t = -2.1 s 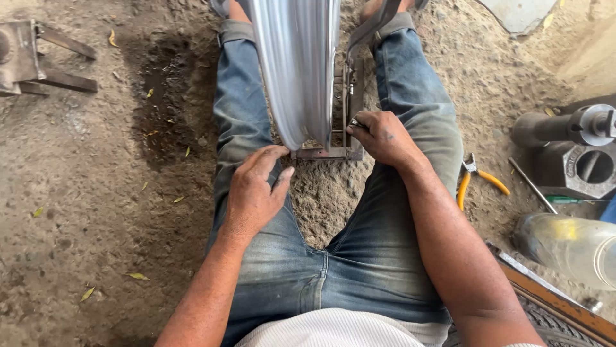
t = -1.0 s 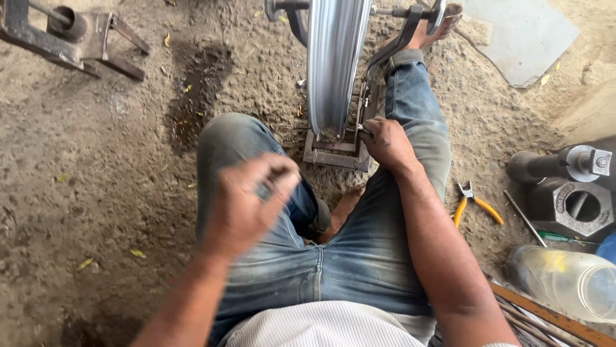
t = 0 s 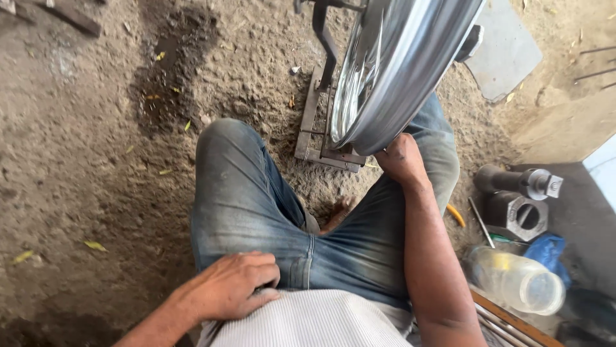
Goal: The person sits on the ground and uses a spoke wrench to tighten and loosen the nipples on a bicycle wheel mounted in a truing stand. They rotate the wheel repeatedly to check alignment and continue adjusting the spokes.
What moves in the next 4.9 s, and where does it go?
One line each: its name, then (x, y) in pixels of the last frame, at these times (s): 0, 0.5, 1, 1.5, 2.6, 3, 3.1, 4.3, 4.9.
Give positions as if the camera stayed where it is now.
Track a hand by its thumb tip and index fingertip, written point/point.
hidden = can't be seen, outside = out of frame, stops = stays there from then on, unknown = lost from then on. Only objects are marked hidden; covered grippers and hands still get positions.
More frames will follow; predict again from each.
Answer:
silver spoked wheel: (399, 58) (399, 58) (399, 58) (399, 58) (387, 84) (358, 80) (357, 80) (367, 66) (378, 62)
left hand: (277, 299)/(267, 286) (288, 277)/(295, 263) (298, 254)/(293, 249) (312, 209)/(308, 211) (333, 176)/(337, 125) (328, 176)/(327, 143) (330, 167)/(330, 143) (320, 155)/(310, 145) (314, 147)/(311, 148)
right hand: (373, 148)/(374, 139) (371, 150)/(373, 138) (372, 149)/(374, 140) (372, 153)/(374, 143) (365, 157)/(365, 148) (357, 153)/(367, 151) (357, 153)/(367, 152) (368, 156)/(368, 138) (358, 156)/(357, 142)

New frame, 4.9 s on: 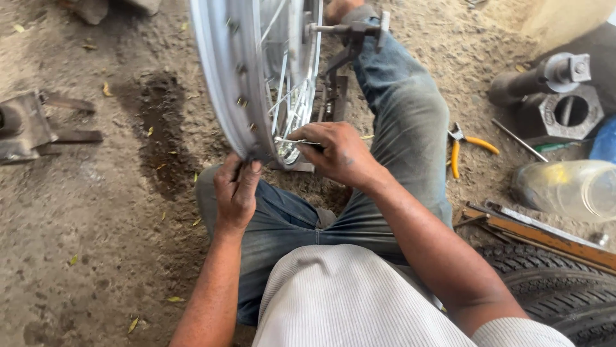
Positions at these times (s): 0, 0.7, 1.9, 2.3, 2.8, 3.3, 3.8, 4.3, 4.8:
silver spoked wheel: (258, 63) (281, 42) (274, 39) (272, 36) (270, 32) (270, 46) (269, 56) (265, 57) (278, 42)
small metal spoke wrench: (296, 142) (301, 125) (297, 100) (305, 114) (292, 94) (291, 110) (297, 129) hidden hidden
left hand: (255, 163)/(262, 162) (253, 143)/(266, 120) (254, 143)/(274, 117) (253, 140)/(273, 123) (252, 142)/(269, 121) (252, 146)/(268, 144) (247, 140)/(263, 141) (241, 133)/(259, 135) (250, 135)/(270, 128)
right hand: (299, 149)/(291, 137) (286, 126)/(286, 120) (284, 99)/(295, 88) (292, 113)/(301, 105) (294, 98)/(298, 80) (307, 103)/(309, 94) (303, 117)/(317, 133) (287, 157)/(291, 169) (281, 57)/(284, 81)

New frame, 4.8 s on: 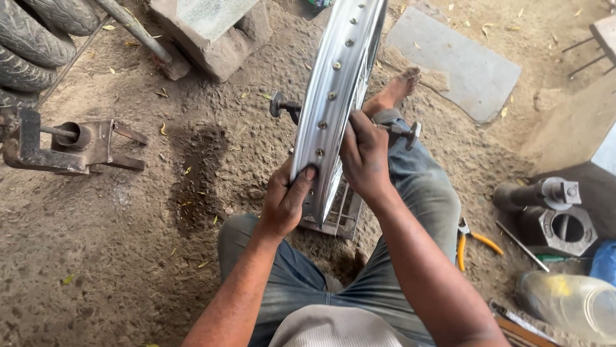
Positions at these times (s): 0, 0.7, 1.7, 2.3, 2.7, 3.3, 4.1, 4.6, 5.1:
silver spoked wheel: (339, 106) (333, 117) (317, 121) (327, 123) (339, 100) (340, 104) (336, 110) (339, 105) (335, 120)
small metal spoke wrench: hidden hidden (357, 185) (345, 187) (355, 181) (360, 165) (349, 176) (349, 184) (350, 161)
left hand: (308, 172)/(322, 170) (311, 170)/(320, 174) (301, 210)/(300, 205) (309, 198)/(314, 186) (312, 183)/(318, 155) (315, 180)/(322, 149) (312, 177)/(329, 164) (312, 172)/(324, 159) (311, 177)/(325, 176)
right hand: (343, 117)/(340, 135) (347, 181)/(350, 207) (367, 190)/(367, 189) (350, 191)/(352, 187) (352, 183)/(359, 180) (378, 142)/(380, 135) (363, 169)/(369, 186) (357, 181)/(361, 204) (365, 142)/(371, 161)

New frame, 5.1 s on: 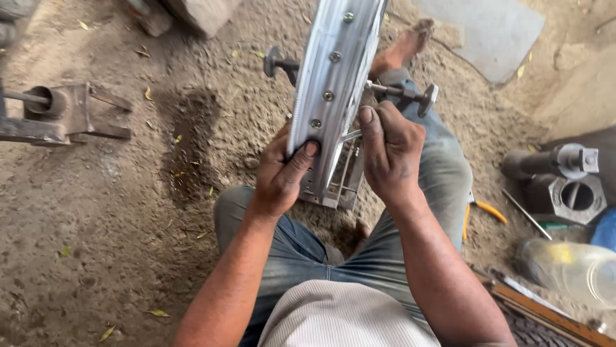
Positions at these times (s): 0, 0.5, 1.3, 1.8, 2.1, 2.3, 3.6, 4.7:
silver spoked wheel: (337, 87) (330, 95) (341, 91) (341, 79) (343, 81) (343, 79) (340, 81) (345, 77)
small metal spoke wrench: (352, 135) (337, 158) (357, 171) hidden hidden hidden hidden (345, 175)
left hand: (309, 152)/(325, 151) (311, 132)/(319, 142) (310, 193)/(314, 184) (314, 174)/(317, 146) (312, 172)/(318, 150) (314, 176)/(325, 165) (307, 166)/(316, 154) (315, 148)/(319, 148)
right hand: (371, 112)/(376, 135) (349, 166)/(349, 170) (350, 178)/(352, 170) (346, 127)/(351, 133) (350, 104)/(351, 122) (347, 113)/(346, 125) (357, 138)/(364, 153) (353, 171)/(355, 182)

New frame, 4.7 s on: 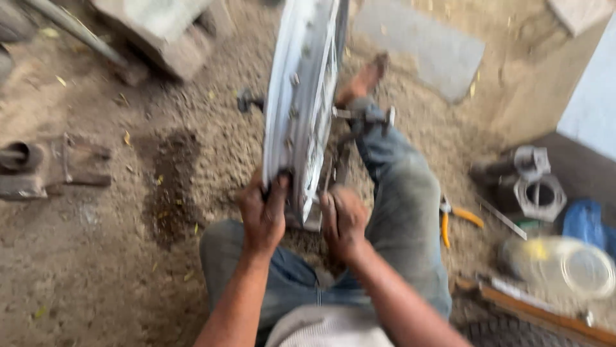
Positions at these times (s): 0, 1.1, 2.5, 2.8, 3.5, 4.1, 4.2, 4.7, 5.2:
silver spoked wheel: (305, 106) (299, 122) (307, 101) (310, 99) (304, 97) (304, 99) (306, 100) stops
left hand: (282, 175)/(288, 174) (286, 207)/(286, 186) (284, 185)/(292, 193) (285, 186)/(296, 189) (282, 186)/(293, 187) (281, 185)/(291, 189) (282, 187)/(292, 187) (284, 187)/(296, 190) (287, 188)/(298, 188)
right hand: (323, 193)/(326, 203) (326, 204)/(327, 197) (311, 198)/(323, 194) (301, 202)/(316, 204) (297, 198)/(301, 197) (297, 199)/(309, 200) (299, 195)/(315, 199) (302, 202)/(308, 199) (311, 207)/(323, 203)

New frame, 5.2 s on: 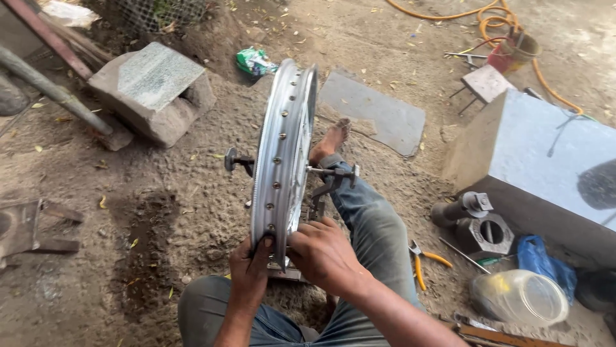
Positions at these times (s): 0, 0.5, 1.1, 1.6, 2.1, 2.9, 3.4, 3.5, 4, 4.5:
silver spoked wheel: (284, 162) (282, 163) (282, 163) (282, 170) (266, 177) (273, 181) (275, 186) stops
small metal spoke wrench: (291, 247) (291, 242) (289, 248) (316, 186) (304, 173) (309, 169) (309, 159) (310, 159) (309, 147) (310, 149)
metal truing stand: (312, 214) (312, 214) (312, 214) (309, 237) (306, 238) (309, 240) (303, 234) (303, 234) (297, 237) (297, 238)
left hand: (267, 240)/(277, 240) (264, 240)/(273, 243) (263, 244)/(273, 245) (267, 262)/(277, 260) (272, 262)/(276, 254) (291, 308)/(279, 279) (229, 287)/(223, 278) (227, 297)/(226, 290) outside outside
right hand: (291, 257)/(302, 253) (290, 248)/(306, 245) (292, 246)/(306, 248) (313, 193)/(323, 199) (299, 180)/(301, 189) (307, 173)/(307, 182) (306, 167)/(304, 176) (305, 166)/(305, 178) (305, 152)/(303, 161) (305, 154)/(307, 168)

